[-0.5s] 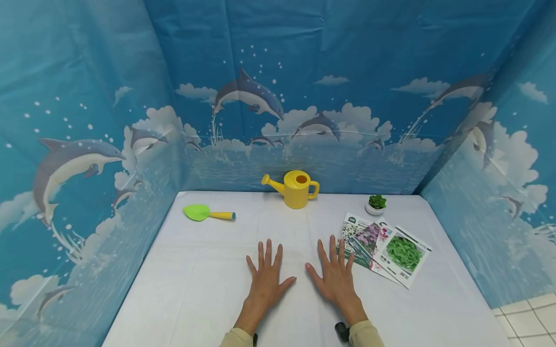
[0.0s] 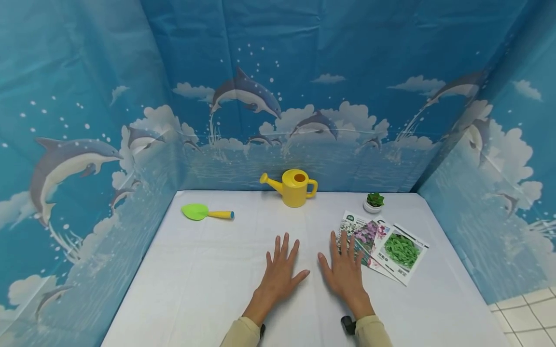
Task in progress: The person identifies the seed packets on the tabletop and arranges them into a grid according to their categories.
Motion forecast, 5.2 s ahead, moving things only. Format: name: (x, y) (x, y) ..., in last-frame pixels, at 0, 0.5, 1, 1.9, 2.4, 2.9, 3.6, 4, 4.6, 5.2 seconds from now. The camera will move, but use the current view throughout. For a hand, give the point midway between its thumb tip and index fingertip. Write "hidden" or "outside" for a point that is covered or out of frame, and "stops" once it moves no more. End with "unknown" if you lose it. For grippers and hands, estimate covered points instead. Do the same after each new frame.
white flower seed packet: (352, 236) (352, 236) (352, 236) (352, 238) (351, 238) (348, 241) (340, 244) (334, 248) stops
left hand: (311, 256) (333, 250) (350, 250) (354, 255) (353, 255) (349, 258) (338, 263) (331, 267) (329, 265) (343, 249)
right hand: (335, 244) (356, 241) (376, 240) (388, 243) stops

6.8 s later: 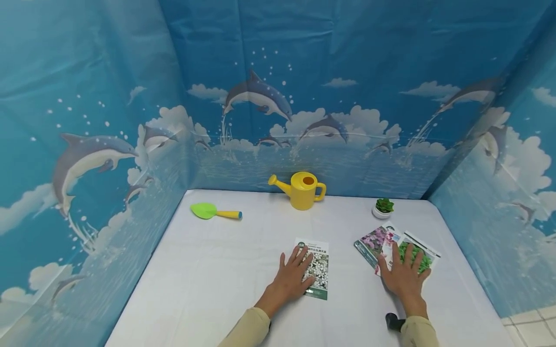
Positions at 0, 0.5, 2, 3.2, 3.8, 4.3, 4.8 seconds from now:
white flower seed packet: (311, 269) (304, 274) (290, 284) (283, 288) stops
green vegetable seed packet: (412, 261) (412, 261) (412, 261) (409, 259) (402, 260) (395, 260) (386, 261)
left hand: (322, 265) (315, 270) (302, 280) (296, 284) (296, 285) unknown
right hand: (396, 249) (396, 249) (396, 250) (396, 251) (393, 251) (383, 255) (378, 258)

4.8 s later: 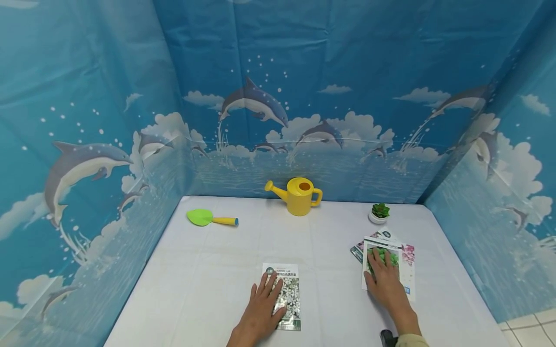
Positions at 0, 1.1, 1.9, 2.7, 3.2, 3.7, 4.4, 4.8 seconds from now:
green vegetable seed packet: (383, 266) (363, 269) (357, 272) (349, 278) (344, 283) (341, 286) (335, 291) (334, 291)
right hand: (375, 263) (358, 269) (351, 272) (343, 278) (338, 283) (336, 287) (330, 292) (328, 293)

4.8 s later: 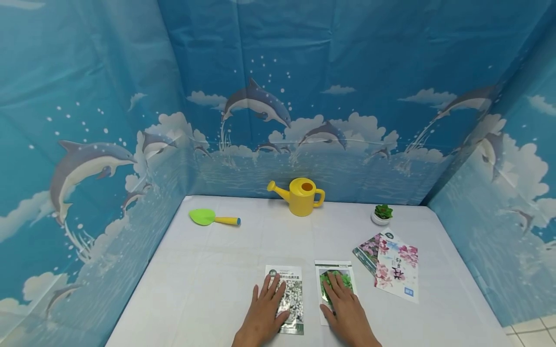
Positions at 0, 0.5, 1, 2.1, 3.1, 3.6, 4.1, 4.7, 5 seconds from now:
pink blossom seed packet: (397, 269) (397, 269) (397, 269) (396, 269) (408, 276) (412, 278) (419, 280) stops
left hand: (298, 295) (298, 296) (298, 294) (298, 291) (305, 277) (338, 269) (375, 267) (378, 267) unknown
right hand: (330, 294) (329, 295) (331, 289) (390, 255) (401, 262) (406, 264) (409, 264) stops

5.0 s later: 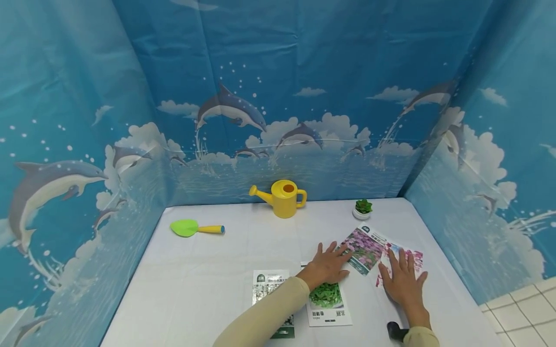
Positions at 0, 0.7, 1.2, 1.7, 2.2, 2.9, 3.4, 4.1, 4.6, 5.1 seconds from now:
purple flower seed packet: (360, 247) (352, 245) (342, 240) (333, 238) (333, 237) (323, 237) (313, 236) (304, 239) (300, 243) (293, 243)

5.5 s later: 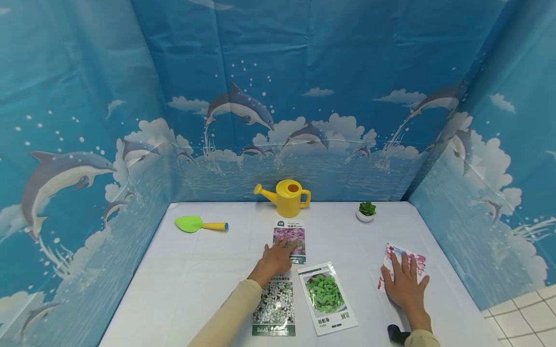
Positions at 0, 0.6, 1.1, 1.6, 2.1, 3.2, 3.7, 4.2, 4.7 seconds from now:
purple flower seed packet: (289, 241) (280, 239) (277, 239) stops
pink blossom seed packet: (401, 273) (401, 273) (401, 273) (401, 273) (401, 273) (392, 266) (385, 261) (378, 259) (372, 255)
left hand: (301, 250) (292, 249) (289, 249) (288, 249) (288, 248) (284, 247) (278, 249) stops
right hand: (395, 261) (395, 261) (395, 260) (395, 260) (395, 260) (386, 255) (378, 252) (372, 250) (365, 246)

